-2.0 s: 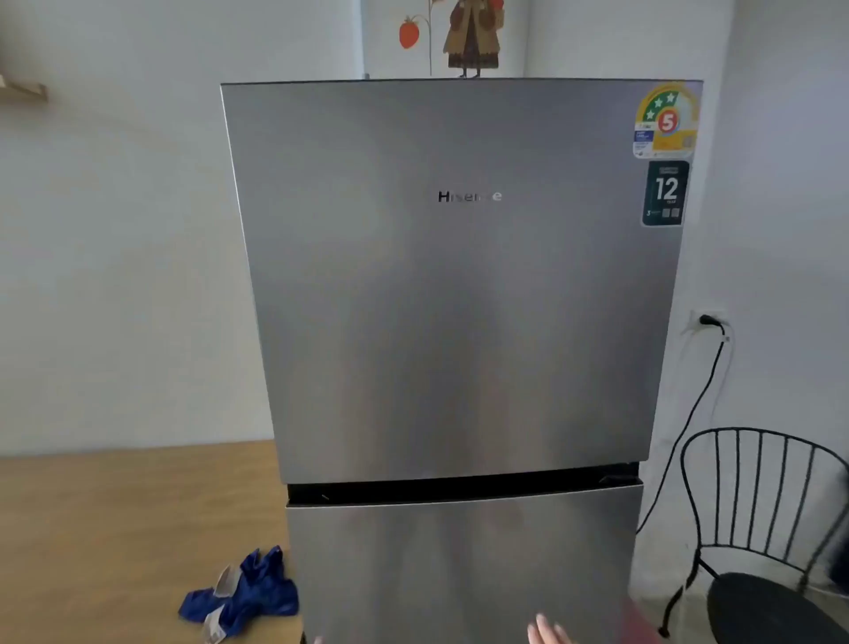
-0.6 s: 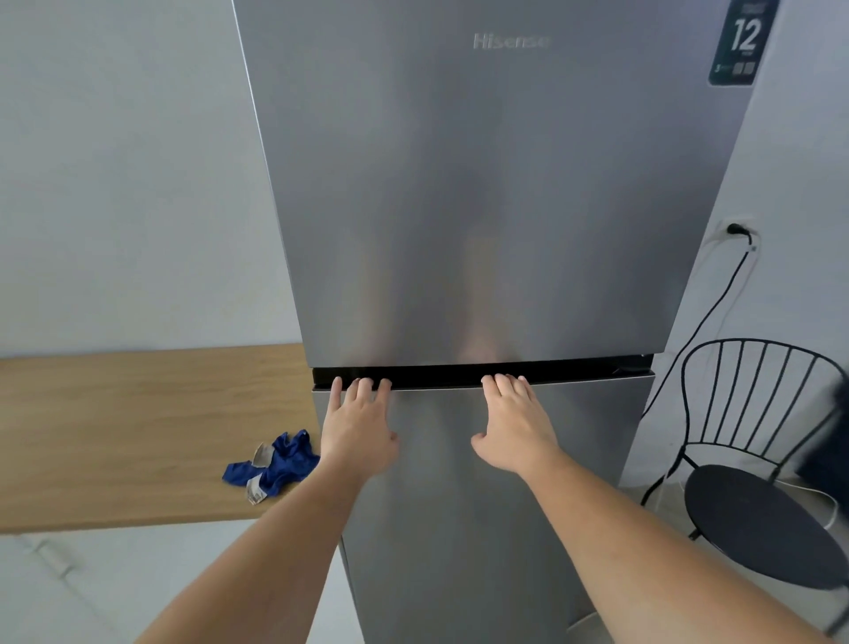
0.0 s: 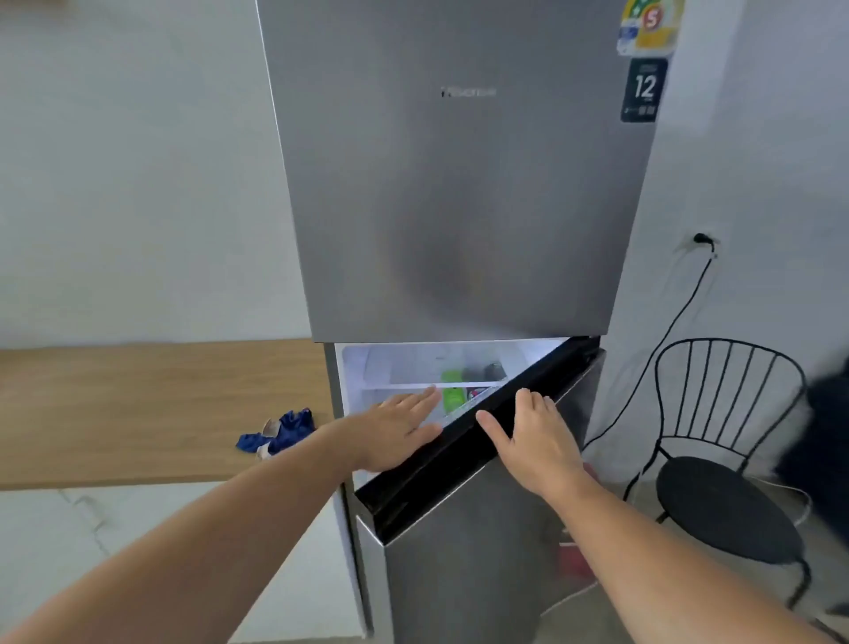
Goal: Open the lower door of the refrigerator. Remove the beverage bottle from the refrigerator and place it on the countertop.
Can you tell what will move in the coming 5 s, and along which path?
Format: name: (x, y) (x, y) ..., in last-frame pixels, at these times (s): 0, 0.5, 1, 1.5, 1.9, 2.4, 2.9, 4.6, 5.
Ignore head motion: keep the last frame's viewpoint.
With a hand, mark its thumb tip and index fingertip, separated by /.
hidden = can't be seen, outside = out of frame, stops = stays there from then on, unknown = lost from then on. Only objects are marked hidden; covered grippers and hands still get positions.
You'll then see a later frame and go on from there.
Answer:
lower refrigerator door: (484, 518) (607, 606) (647, 563) (682, 567) (639, 501) stops
green plastic bottle: (454, 390) (454, 390) (454, 390) (454, 390) (454, 390) (454, 390) (454, 383) (193, 393) (221, 376)
clear bottle with black label and cap: (496, 373) (496, 373) (496, 373) (496, 373) (496, 373) (496, 373) (497, 377) (244, 379) (262, 361)
left hand: (438, 419)/(440, 384) (669, 486)/(677, 442) (707, 409)/(700, 391) (704, 402)/(699, 369) (590, 417)/(604, 391) (465, 422)/(457, 400) (455, 423)/(458, 393) (180, 374)/(183, 379) (208, 353)/(211, 356)
right hand: (482, 412)/(516, 420) (690, 529)/(711, 484) (835, 532)/outside outside (595, 433)/(648, 423) (493, 422)/(508, 400) (512, 418)/(507, 392) (254, 333)/(252, 344) (259, 318)/(256, 320)

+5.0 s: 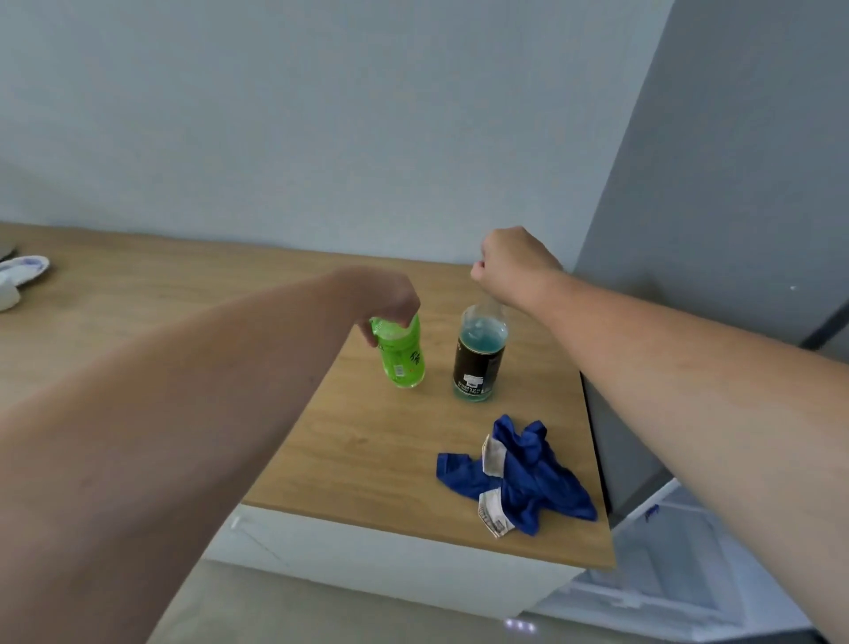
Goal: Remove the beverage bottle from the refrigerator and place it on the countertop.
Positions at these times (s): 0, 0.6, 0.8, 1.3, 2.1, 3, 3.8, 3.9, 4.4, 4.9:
green plastic bottle: (399, 345) (398, 328) stops
cola bottle with blue label and cap: outside outside outside outside (820, 472) outside (476, 416) (418, 390) (384, 365) (391, 371)
left hand: (403, 324)/(398, 322) (484, 371)/(457, 317) outside/(681, 581) (817, 474)/(802, 433) (802, 423)/(776, 398) outside/(840, 571) (491, 515)/(430, 466) (451, 465)/(408, 432) (422, 423)/(393, 391) (476, 514)/(462, 448)
right hand: (498, 268)/(502, 277) (535, 365)/(550, 316) (738, 624)/(747, 582) (823, 490)/outside (807, 503)/outside outside (485, 446)/(519, 308) (401, 403)/(408, 289) (365, 367)/(355, 298) (478, 491)/(487, 423)

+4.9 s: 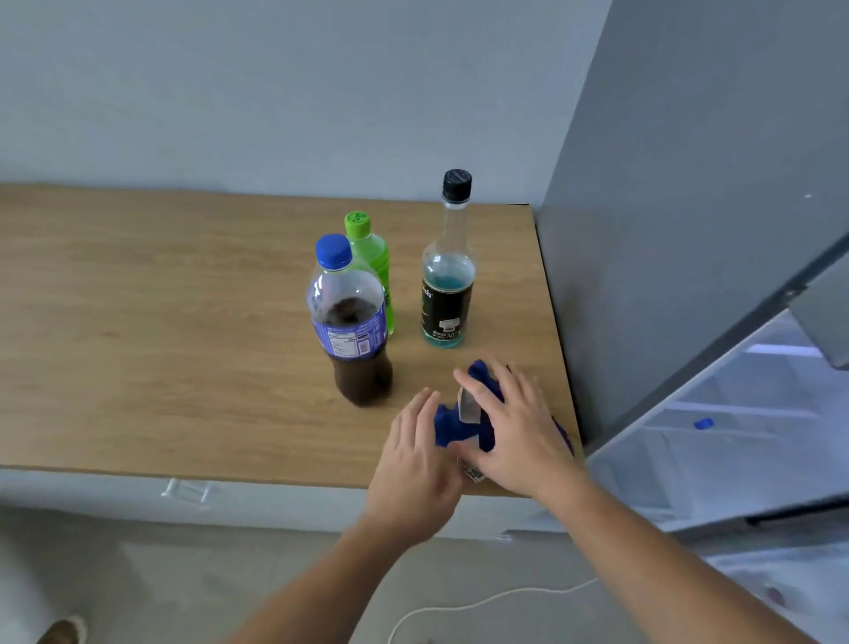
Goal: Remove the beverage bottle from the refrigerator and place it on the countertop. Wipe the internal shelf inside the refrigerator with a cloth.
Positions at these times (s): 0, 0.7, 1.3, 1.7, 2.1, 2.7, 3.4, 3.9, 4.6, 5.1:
blue cloth: (484, 414) (666, 519) (757, 429) (719, 367) (642, 330) (571, 312) (580, 306) (671, 356) (701, 364) (586, 286)
left hand: (454, 463)/(436, 399) (653, 555)/(660, 511) (707, 448)/(680, 394) (636, 386)/(604, 355) (645, 386)/(595, 341) (656, 392)/(589, 344) (666, 406)/(595, 344) stops
right hand: (455, 441)/(460, 371) (682, 557)/(665, 514) (811, 461)/(804, 433) (756, 394)/(750, 376) (657, 344)/(642, 335) (581, 325)/(573, 329) (611, 327)/(601, 316) (684, 381)/(674, 382) (700, 380)/(689, 394) (621, 308)/(619, 322)

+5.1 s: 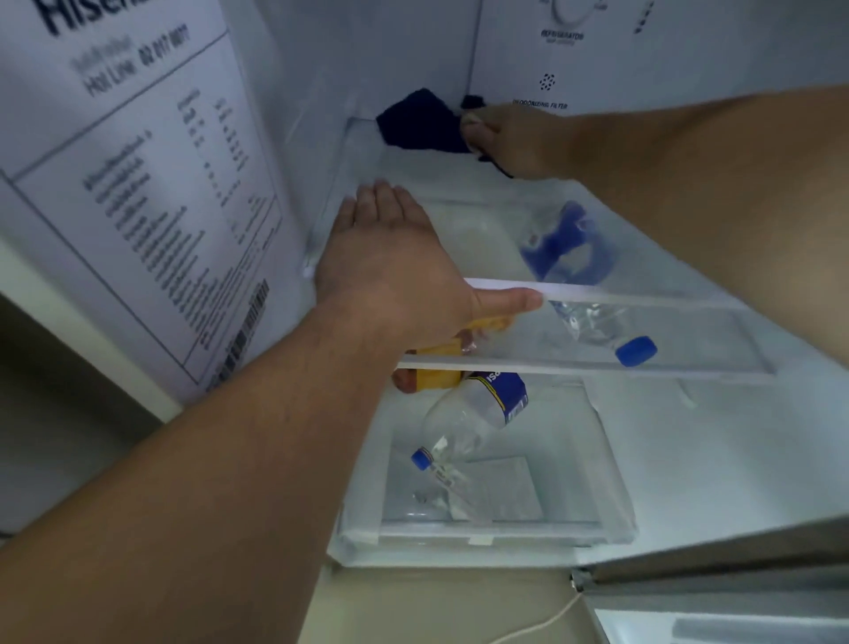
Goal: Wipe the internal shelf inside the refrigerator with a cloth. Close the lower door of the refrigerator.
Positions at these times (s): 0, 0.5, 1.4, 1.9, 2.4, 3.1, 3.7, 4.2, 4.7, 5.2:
lower refrigerator door: (736, 608) (736, 608) (736, 608) (736, 608) (736, 608) (736, 608) (736, 608) (736, 608) hidden outside
blue cloth: (435, 126) (723, 234) (621, 220) (650, 229) (705, 401) hidden hidden hidden hidden hidden
left hand: (535, 295)/(399, 185) (534, 309)/(393, 195) (544, 306)/(403, 186) (636, 301)/(629, 215) (607, 452)/(689, 333) unknown
right hand: (479, 136)/(479, 167) (741, 261)/(733, 241) (599, 224)/(567, 195) (651, 273)/(657, 233) (714, 477)/(700, 404) unknown

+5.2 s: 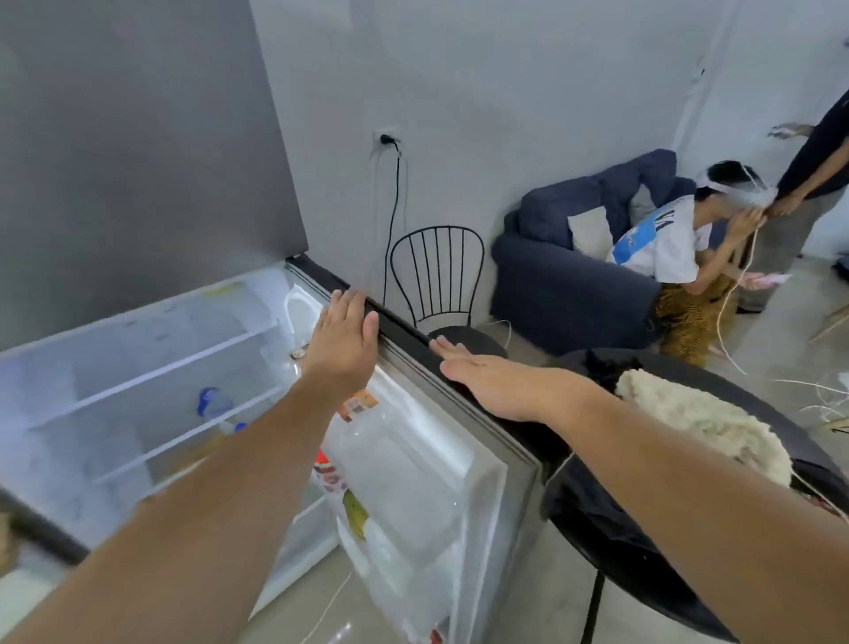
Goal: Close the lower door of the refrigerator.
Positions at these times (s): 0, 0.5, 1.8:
lower refrigerator door: (411, 465) (306, 502) (264, 411)
left hand: (368, 312)/(358, 293) (214, 451)/(203, 388) (61, 429)/outside
right hand: (449, 365)/(433, 342) (225, 388)/(253, 344) (57, 358)/(95, 306)

